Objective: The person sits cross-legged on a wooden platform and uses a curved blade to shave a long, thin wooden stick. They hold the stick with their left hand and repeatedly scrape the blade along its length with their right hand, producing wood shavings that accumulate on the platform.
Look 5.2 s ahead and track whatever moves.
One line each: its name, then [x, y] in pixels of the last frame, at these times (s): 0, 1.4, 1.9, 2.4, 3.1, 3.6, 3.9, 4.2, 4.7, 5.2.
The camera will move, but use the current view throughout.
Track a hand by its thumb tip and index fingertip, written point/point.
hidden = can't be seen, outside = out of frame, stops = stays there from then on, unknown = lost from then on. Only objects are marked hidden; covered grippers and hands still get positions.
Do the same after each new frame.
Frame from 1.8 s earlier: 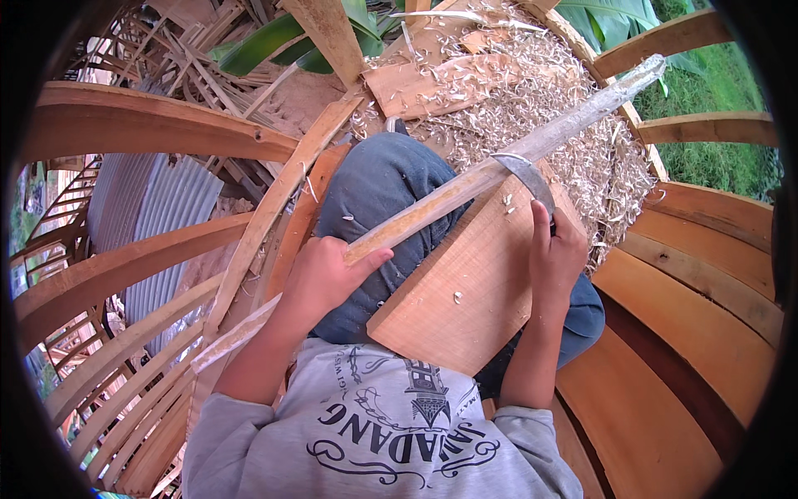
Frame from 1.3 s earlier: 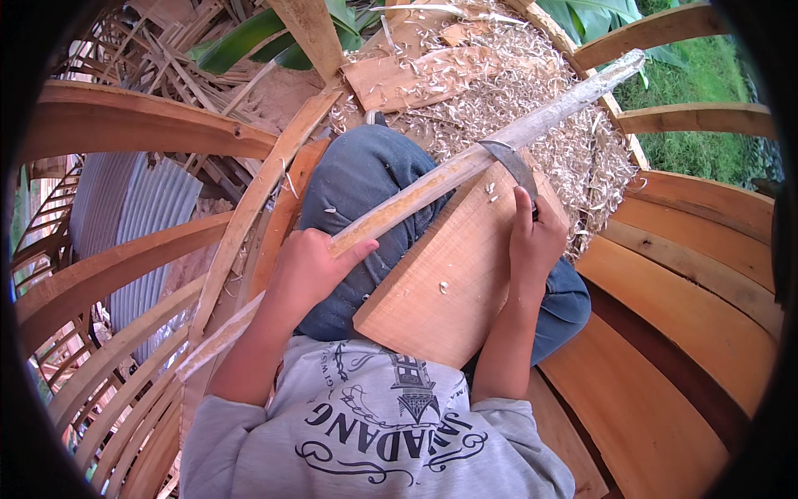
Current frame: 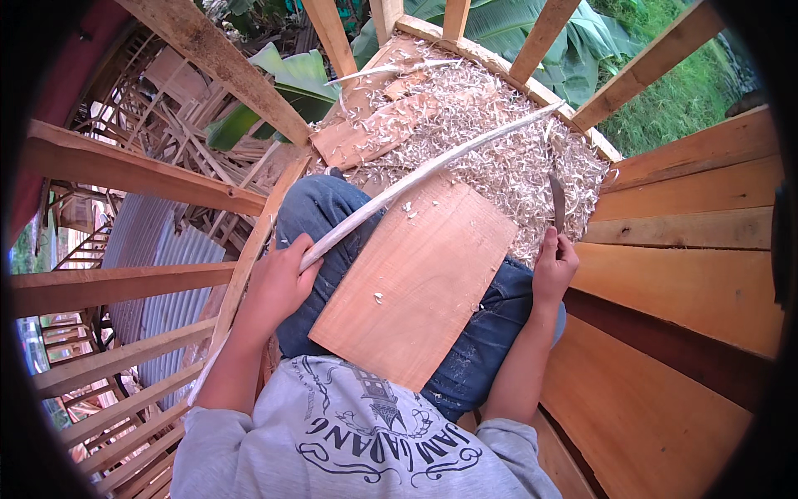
long thin wooden stick: [389, 195] [371, 214] [367, 218] [375, 216] [379, 199] [374, 202] [372, 190] [373, 184] [371, 181] [360, 182]
curved knife with dark handle: [559, 206] [407, 240] [384, 231] [498, 170] [376, 214] [475, 153] [383, 212] [366, 202] [586, 147] [348, 205]
left hand: [320, 263]/[306, 256] [323, 273]/[303, 278] [324, 274]/[306, 278] [323, 274]/[306, 277] [315, 269]/[307, 281] [314, 270]/[305, 284] [313, 268]/[302, 286] [310, 264]/[298, 284] [306, 267]/[296, 288] [304, 255]/[298, 285]
right hand: [551, 229]/[543, 248] [405, 249]/[440, 269] [379, 240]/[422, 252] [486, 184]/[503, 213] [373, 223]/[417, 235] [456, 178]/[481, 210] [386, 219]/[425, 237] [367, 209]/[412, 220] [574, 165]/[571, 212] [349, 214]/[393, 225]

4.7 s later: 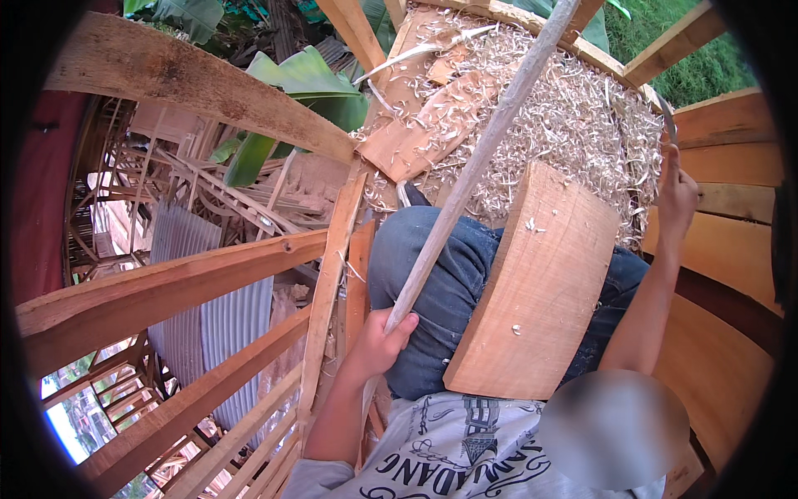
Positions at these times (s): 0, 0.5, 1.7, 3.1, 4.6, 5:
long thin wooden stick: [459, 196] [447, 200] [414, 152] [476, 169] [457, 186] [468, 170]
curved knife with dark handle: [670, 125] [456, 240] [596, 195] [499, 206] [507, 136] [604, 65]
left hand: [415, 316]/[407, 339] [412, 306]/[411, 337] [376, 294]/[392, 332] [429, 314]/[416, 328] stops
right hand: [664, 148]/[661, 193] [463, 252]/[512, 251] [603, 211]/[612, 230] [503, 228]/[542, 237] [502, 152]/[549, 163] [601, 80]/[606, 128]

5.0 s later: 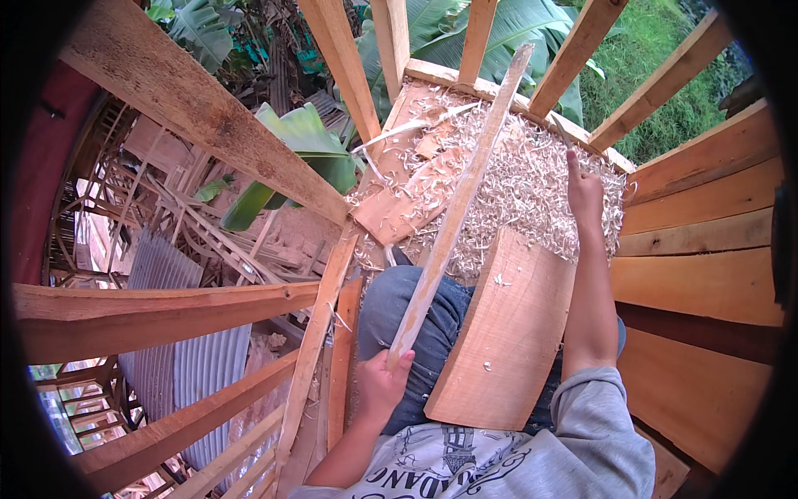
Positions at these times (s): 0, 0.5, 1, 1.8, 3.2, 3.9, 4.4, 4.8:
long thin wooden stick: [446, 237] [435, 255] [448, 241] [444, 253] [442, 255] [437, 255] [454, 259] [441, 258]
curved knife with dark handle: [566, 141] [471, 225] [558, 115] [492, 137] [488, 136] [456, 263] [552, 138] [451, 279]
left hand: [412, 353]/[398, 369] [414, 354]/[399, 371] [417, 355]/[397, 372] [418, 359]/[398, 375] [422, 359]/[399, 375] [419, 362]/[401, 376] stops
right hand: [562, 155]/[566, 196] [471, 234]/[516, 238] [560, 134]/[578, 174] [499, 150]/[541, 178] [497, 152]/[537, 180] [458, 277]/[508, 262] [553, 151]/[574, 190] [460, 285]/[503, 290]

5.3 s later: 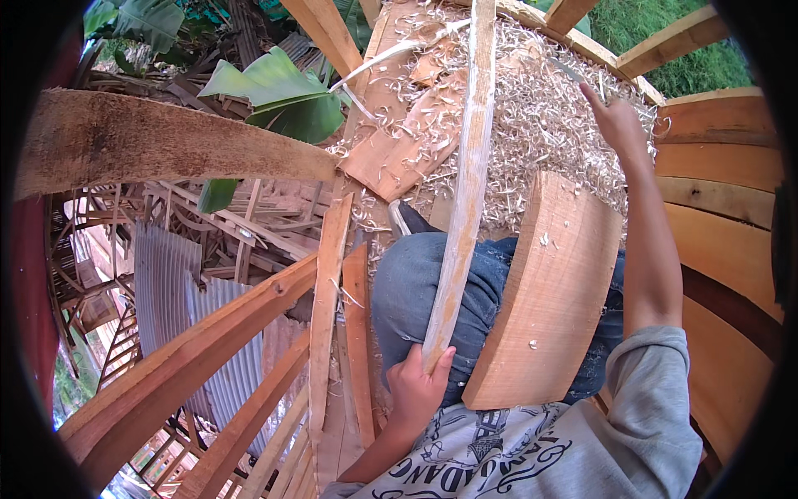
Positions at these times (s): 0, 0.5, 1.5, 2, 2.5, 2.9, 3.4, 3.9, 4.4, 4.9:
long thin wooden stick: [466, 215] [447, 233] [457, 214] [454, 216] [463, 199] [419, 187] [417, 179] [473, 250] [476, 187] [480, 178]
curved knife with dark handle: [574, 75] [475, 191] [474, 100] [479, 160] [544, 55] [599, 147] [631, 168] [650, 177] [634, 164] [593, 196]
left hand: [452, 348]/[432, 362] [450, 348]/[431, 357] [452, 348]/[432, 361] [448, 350]/[430, 362] [450, 352]/[430, 361] [429, 343]/[422, 357] [425, 335]/[411, 351] [443, 397]/[424, 416] [443, 365]/[415, 376] [448, 348]/[415, 363]
right hand: [579, 86]/[605, 128] [485, 189]/[543, 186] [494, 114]/[549, 129] [484, 170]/[549, 170] [557, 67]/[591, 109] [604, 157]/[594, 192] [624, 196]/[603, 209] [639, 200]/[618, 207] [636, 189]/[607, 207] [605, 216]/[615, 223]

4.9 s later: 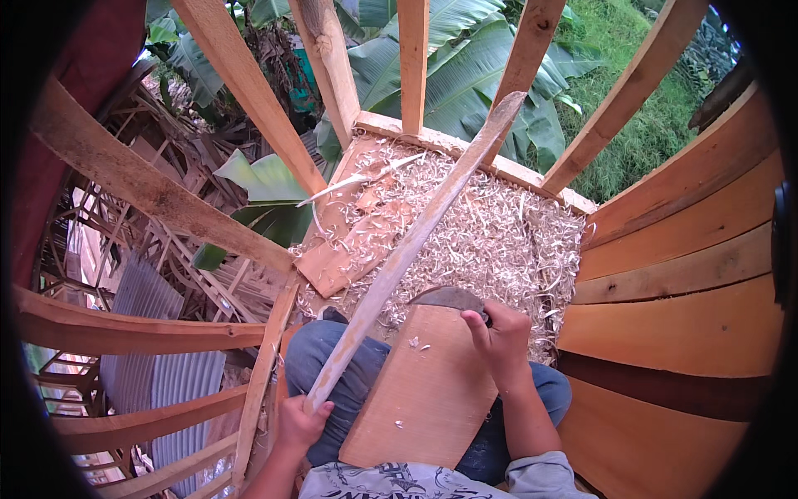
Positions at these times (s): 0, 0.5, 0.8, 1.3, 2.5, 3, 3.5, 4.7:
long thin wooden stick: [385, 284] [392, 289] [394, 278] [382, 277] [375, 275] [367, 276] [368, 266] [372, 264]
curved knife with dark handle: [456, 298] [441, 242] [519, 216] [448, 228] [553, 210] [446, 240] [400, 277] [520, 207]
right hand: [460, 312]/[487, 322] [457, 248]/[486, 267] [516, 234]/[522, 259] [459, 244]/[482, 263] [554, 221]/[551, 246] [455, 253]/[477, 272] [417, 287]/[447, 296] [517, 222]/[517, 249]

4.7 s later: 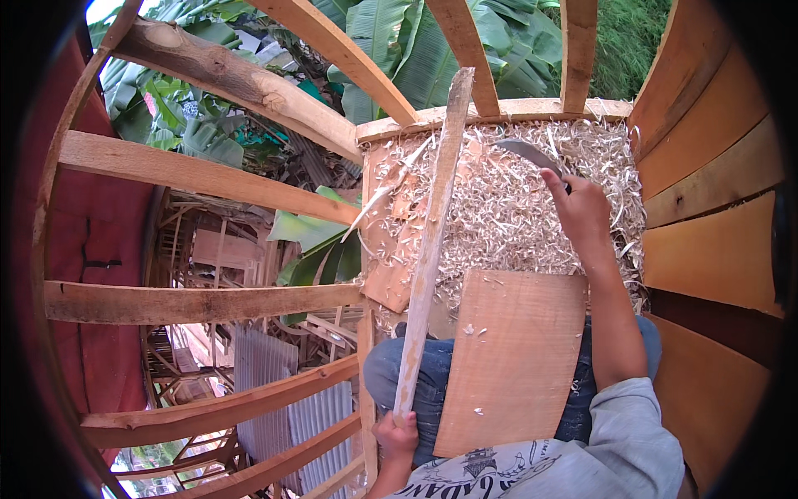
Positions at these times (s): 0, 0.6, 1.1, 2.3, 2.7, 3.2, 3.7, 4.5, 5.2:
long thin wooden stick: [426, 268] [424, 272] [419, 269] [410, 271] [412, 273] [427, 262] [428, 275] [423, 271] [420, 252]
curved knife with dark handle: [535, 156] [463, 224] [467, 214] [450, 229] [454, 223] [433, 272] [446, 226] [441, 240] [433, 265]
right hand: [536, 177]/[555, 202] [475, 238]/[513, 243] [474, 238]/[505, 241] [461, 250]/[487, 254] [464, 245]/[490, 252] [452, 272]/[481, 270] [461, 255]/[483, 255] [464, 235]/[481, 243] [464, 244]/[475, 250]

